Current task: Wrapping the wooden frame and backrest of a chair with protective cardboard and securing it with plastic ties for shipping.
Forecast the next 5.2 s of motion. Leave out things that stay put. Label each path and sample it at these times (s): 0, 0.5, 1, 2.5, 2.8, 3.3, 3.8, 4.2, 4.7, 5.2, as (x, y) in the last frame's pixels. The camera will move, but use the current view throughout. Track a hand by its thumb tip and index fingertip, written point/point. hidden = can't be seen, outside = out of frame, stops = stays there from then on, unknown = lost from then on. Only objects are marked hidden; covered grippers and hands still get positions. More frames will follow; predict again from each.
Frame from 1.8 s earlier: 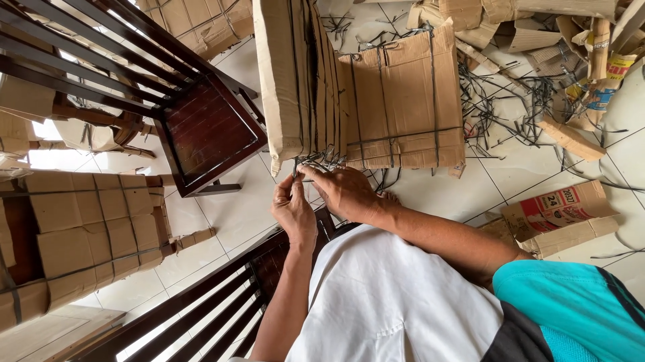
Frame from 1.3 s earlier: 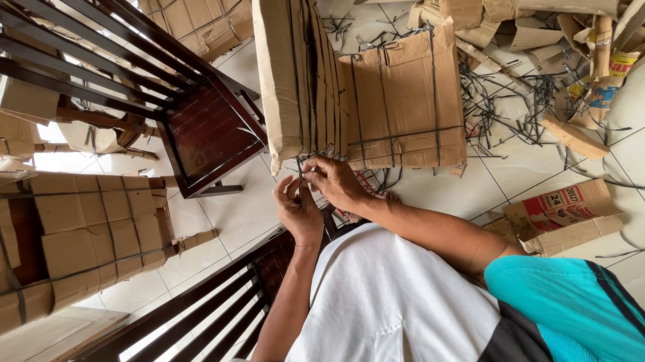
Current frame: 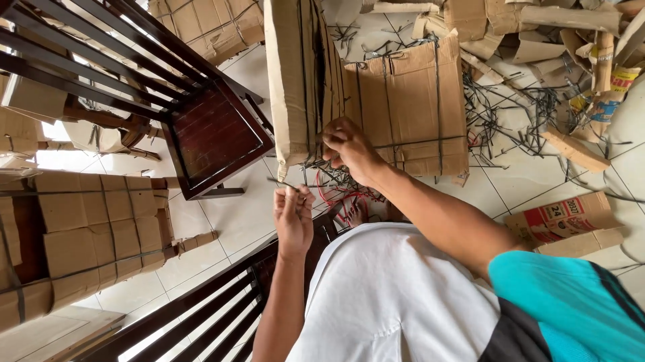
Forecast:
small metal snips: hidden hidden hidden (319, 113) (320, 114) hidden hidden hidden hidden (334, 149)
left hand: (287, 189)/(289, 192) (333, 185)/(337, 183) (328, 169)/(310, 148) (327, 163)/(322, 148) (325, 163)/(319, 140) (328, 164)/(324, 139) (327, 167)/(322, 141) (330, 164)/(325, 140) (334, 167)/(326, 149) (339, 192)/(338, 189)
right hand: (328, 133)/(326, 133) (309, 174)/(311, 181) (324, 138)/(326, 141) (313, 118)/(310, 110) (313, 111)/(313, 102) (319, 130)/(316, 130) (322, 127)/(323, 124) (323, 136)/(318, 118) (321, 131)/(322, 124) (328, 151)/(326, 139)

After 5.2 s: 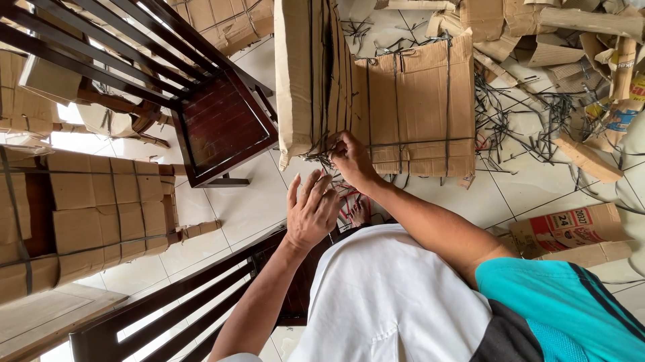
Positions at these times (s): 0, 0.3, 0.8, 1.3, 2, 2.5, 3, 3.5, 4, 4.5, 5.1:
cardboard-wrapped chair: (368, 97) (368, 97) (368, 97) (368, 97) (368, 97) (368, 97) (368, 97) (368, 97) (368, 97) (368, 97) (369, 79)
small metal snips: (337, 151) (337, 152) (331, 154) (332, 156) (333, 158) (332, 162) (335, 163) (349, 172) hidden hidden hidden
left hand: (337, 194)/(336, 191) (324, 194)/(324, 192) (315, 167)/(314, 160) (314, 166)/(317, 156) (320, 168)/(327, 153) (320, 170)/(327, 156) (320, 167)/(329, 159) (320, 187)/(328, 179) (326, 159)/(323, 165) (231, 91)/(244, 96) (297, 53)/(285, 36)
right hand: (330, 152)/(328, 140) (334, 159)/(328, 152) (329, 151)/(325, 147) (321, 176)/(330, 142) (327, 162)/(331, 157) (330, 172)/(330, 168) (335, 174)/(333, 176) (360, 182)/(348, 167) (387, 189)/(383, 185) (433, 211)/(431, 212) (427, 215)/(423, 213)

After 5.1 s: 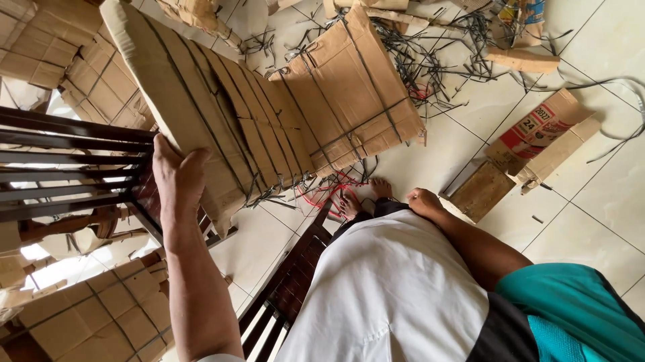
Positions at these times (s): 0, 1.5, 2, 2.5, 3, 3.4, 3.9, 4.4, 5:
cardboard-wrapped chair: (292, 119) (319, 108) (319, 108) (319, 108) (321, 114) (322, 116) (331, 119) (348, 102) (360, 106)
left hand: (211, 153)/(190, 142) (412, 206)/(405, 208) (380, 174)/(374, 175) (386, 197)/(383, 203) (385, 161)/(386, 160) (378, 155)/(377, 151) (368, 168)/(365, 167) (363, 180)/(347, 190) (414, 150)/(394, 156)
right hand: (410, 199)/(407, 197) (498, 178)/(493, 177) (510, 180)/(505, 180) (476, 124)/(473, 127) (412, 70)/(408, 82) (375, 58)/(365, 74) (380, 84)/(375, 90) (443, 47)/(441, 50) (430, 36)/(425, 29)

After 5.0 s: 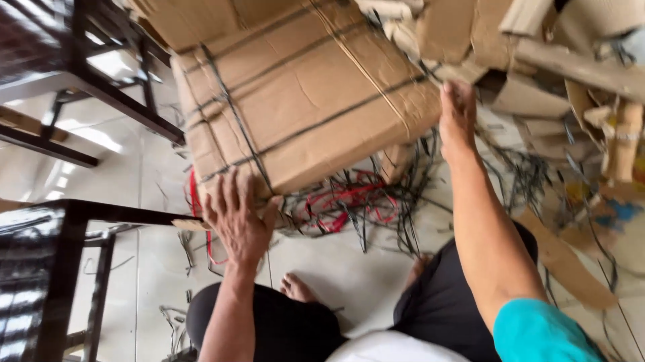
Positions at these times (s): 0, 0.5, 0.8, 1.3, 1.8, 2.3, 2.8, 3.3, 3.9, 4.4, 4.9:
cardboard-wrapped chair: (287, 75) (291, 97) (286, 99) (281, 94) stops
black plastic tie: hidden hidden hidden hidden hidden hidden (376, 146) (339, 146) (347, 151) (343, 149) hidden
left hand: (282, 197)/(247, 172) (278, 192)/(271, 161) (288, 186)/(272, 161) (292, 169)/(271, 150) (294, 174)/(275, 149) (331, 209)/(316, 170) (246, 178)/(255, 199) (169, 186)/(182, 196) (171, 191)/(179, 194) (189, 194)/(197, 203) (159, 216)/(162, 211)
right hand: (446, 90)/(450, 82) (466, 113)/(448, 105) (450, 133)/(445, 134) (413, 184)/(410, 186) (436, 166)/(432, 171) (449, 136)/(445, 141) (492, 112)/(490, 122) (507, 108)/(501, 119) (516, 114)/(505, 124) (494, 119)/(489, 128) (438, 125)/(432, 126)

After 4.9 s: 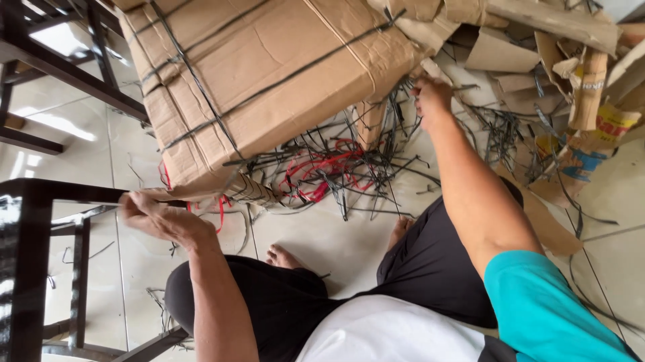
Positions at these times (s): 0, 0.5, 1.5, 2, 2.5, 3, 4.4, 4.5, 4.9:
cardboard-wrapped chair: (262, 60) (259, 58) (232, 12) outside outside outside (241, 27) (241, 27) (219, 52)
black plastic tie: hidden hidden hidden hidden hidden hidden (333, 145) (340, 145) (346, 141)
left hand: (136, 194)/(140, 190) (158, 182)/(176, 174) (136, 81)/(158, 86) (114, 35)/(156, 68) (105, 29)/(146, 63) (176, 93)/(135, 97) (333, 147)/(324, 164) (335, 146)/(325, 161) (335, 139)/(331, 152)
right hand: (422, 81)/(415, 83) (391, 87)/(387, 96) (349, 0)/(347, 18) outside outside (347, 42)/(348, 62) (471, 211)/(473, 214) (467, 208)/(468, 211) (461, 196)/(463, 198)

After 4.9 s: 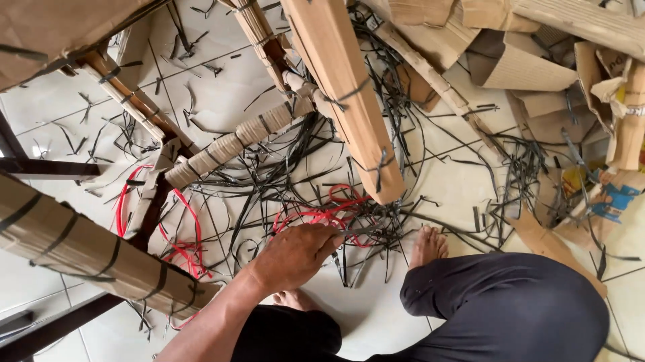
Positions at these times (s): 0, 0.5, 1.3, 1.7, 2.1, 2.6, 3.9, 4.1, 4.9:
cardboard-wrapped chair: (171, 85) (173, 66) (142, 44) stops
black plastic tie: (355, 232) (355, 221) (354, 184) (376, 83) (295, 107) (311, 47) outside (265, 24) (280, 22)
left hand: (339, 237)/(334, 245) (324, 231)/(319, 251) (245, 219)/(243, 243) (140, 155)/(155, 172) (305, 114)/(317, 128) (306, 44)/(313, 74) outside/(284, 12) outside/(271, 10) (303, 48)/(306, 28)
right hand: (500, 244)/(501, 242) (542, 217)/(542, 213) (514, 144)/(510, 175) (642, 9)/(641, 11) (310, 112)/(302, 105) (320, 62)/(333, 77) outside/(308, 34) (288, 92)/(280, 100) (283, 57)/(274, 41)

